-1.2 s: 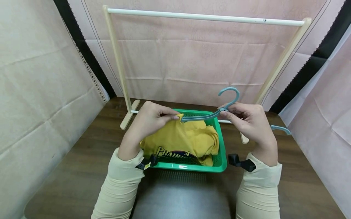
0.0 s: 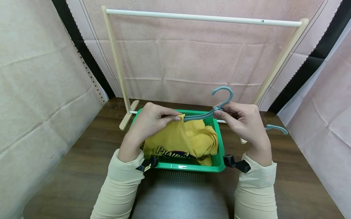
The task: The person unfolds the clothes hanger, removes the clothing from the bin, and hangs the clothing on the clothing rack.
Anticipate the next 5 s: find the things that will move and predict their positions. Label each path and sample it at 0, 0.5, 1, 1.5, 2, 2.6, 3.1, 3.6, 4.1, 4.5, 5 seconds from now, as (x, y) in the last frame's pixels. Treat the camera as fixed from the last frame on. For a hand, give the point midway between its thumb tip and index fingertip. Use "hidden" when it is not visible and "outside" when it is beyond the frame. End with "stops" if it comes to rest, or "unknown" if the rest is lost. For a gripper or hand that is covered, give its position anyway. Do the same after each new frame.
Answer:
yellow printed T-shirt: (180, 140) (179, 140) (179, 140) (179, 139) (179, 138) (178, 136) (178, 137) (176, 135) (174, 132) (173, 130) (169, 129)
light blue folding hanger: (217, 109) (205, 111) (210, 109) (202, 110) (196, 111) (188, 109) (181, 109) (177, 106) (174, 100) (170, 98) (159, 93)
left hand: (180, 118) (185, 119) (184, 119) (187, 117) (188, 115) (183, 111) (182, 115) (177, 111) (175, 104) (172, 103) (160, 97)
right hand: (215, 115) (203, 116) (206, 114) (198, 114) (195, 116) (205, 123) (199, 122) (200, 118) (193, 120) (190, 129) (207, 128)

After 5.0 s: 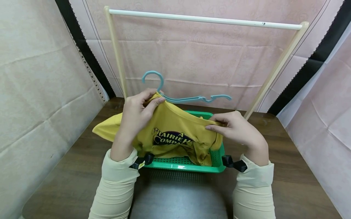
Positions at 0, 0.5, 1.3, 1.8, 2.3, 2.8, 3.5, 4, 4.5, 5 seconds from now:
yellow printed T-shirt: (170, 129) (170, 129) (170, 130) (174, 134) (174, 137) (174, 136) (174, 135) (175, 134) (179, 137) (184, 138)
light blue folding hanger: (161, 94) (155, 94) (152, 96) (167, 103) (175, 106) (173, 105) (169, 102) (169, 101) (180, 105) (187, 108)
left hand: (162, 98) (159, 98) (156, 102) (170, 109) (178, 113) (175, 109) (172, 106) (173, 106) (182, 110) (189, 112)
right hand: (208, 129) (220, 120) (226, 117) (224, 108) (205, 113) (199, 114) (214, 120) (212, 117) (205, 118) (196, 115)

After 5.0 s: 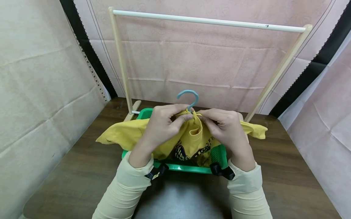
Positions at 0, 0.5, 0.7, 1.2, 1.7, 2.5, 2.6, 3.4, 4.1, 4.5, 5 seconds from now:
yellow printed T-shirt: (186, 139) (186, 138) (186, 139) (187, 139) (190, 141) (193, 142) (193, 142) (188, 138) (184, 136) stops
light blue folding hanger: (190, 109) (189, 109) (191, 109) (195, 112) (197, 115) (199, 116) (199, 115) (191, 111) (185, 108) (182, 106) (183, 101)
left hand: (192, 113) (189, 116) (184, 118) (188, 120) (192, 122) (197, 118) (199, 120) (190, 121) (184, 118) (181, 116) (180, 110)
right hand: (198, 116) (210, 126) (212, 124) (206, 123) (202, 120) (202, 123) (201, 123) (210, 125) (216, 127) (220, 126) (220, 122)

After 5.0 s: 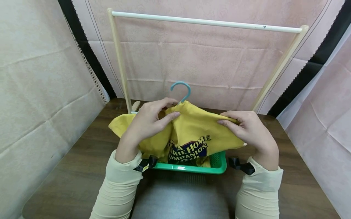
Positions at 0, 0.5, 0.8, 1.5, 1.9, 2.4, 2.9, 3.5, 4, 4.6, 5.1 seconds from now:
yellow printed T-shirt: (183, 134) (186, 131) (190, 123) (200, 107) (201, 101) (202, 103) stops
light blue folding hanger: (182, 102) (192, 92) (203, 80) (220, 45) (217, 35) (213, 39) (213, 40) (212, 41) (210, 44) stops
left hand: (178, 110) (171, 105) (166, 106) (165, 109) (166, 111) (166, 111) (165, 110) (165, 110) (165, 110) (165, 110) (176, 111)
right hand: (218, 122) (223, 115) (229, 105) (244, 74) (244, 61) (241, 64) (242, 67) (239, 67) (237, 65) (238, 63) (222, 78)

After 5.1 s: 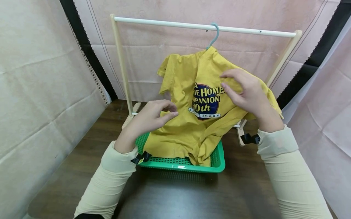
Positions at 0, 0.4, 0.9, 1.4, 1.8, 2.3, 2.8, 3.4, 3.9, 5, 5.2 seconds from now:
yellow printed T-shirt: (201, 106) (201, 106) (203, 105) (202, 106) (201, 106) (202, 107) (200, 105) (202, 95) (200, 100) stops
green plastic basket: (177, 162) (177, 162) (177, 162) (177, 162) (177, 162) (177, 162) (177, 162) (177, 162) (177, 162) (181, 154) (180, 155)
left hand: (176, 113) (188, 118) (180, 120) (174, 117) (173, 114) (169, 112) (165, 103) (162, 90) (171, 105) (171, 117) (171, 118)
right hand: (220, 81) (201, 114) (205, 124) (209, 134) (210, 134) (211, 136) (217, 127) (224, 112) (213, 122) (204, 122) (205, 123)

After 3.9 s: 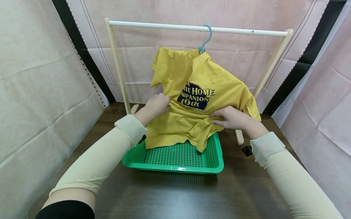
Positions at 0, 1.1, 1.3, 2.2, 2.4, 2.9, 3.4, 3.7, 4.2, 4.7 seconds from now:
left hand: (168, 106) (168, 118) (168, 119) (169, 111) (169, 105) (168, 101) (172, 112) (171, 120) (167, 124) (164, 121)
right hand: (209, 122) (201, 122) (201, 123) (205, 115) (206, 110) (206, 106) (200, 113) (196, 120) stops

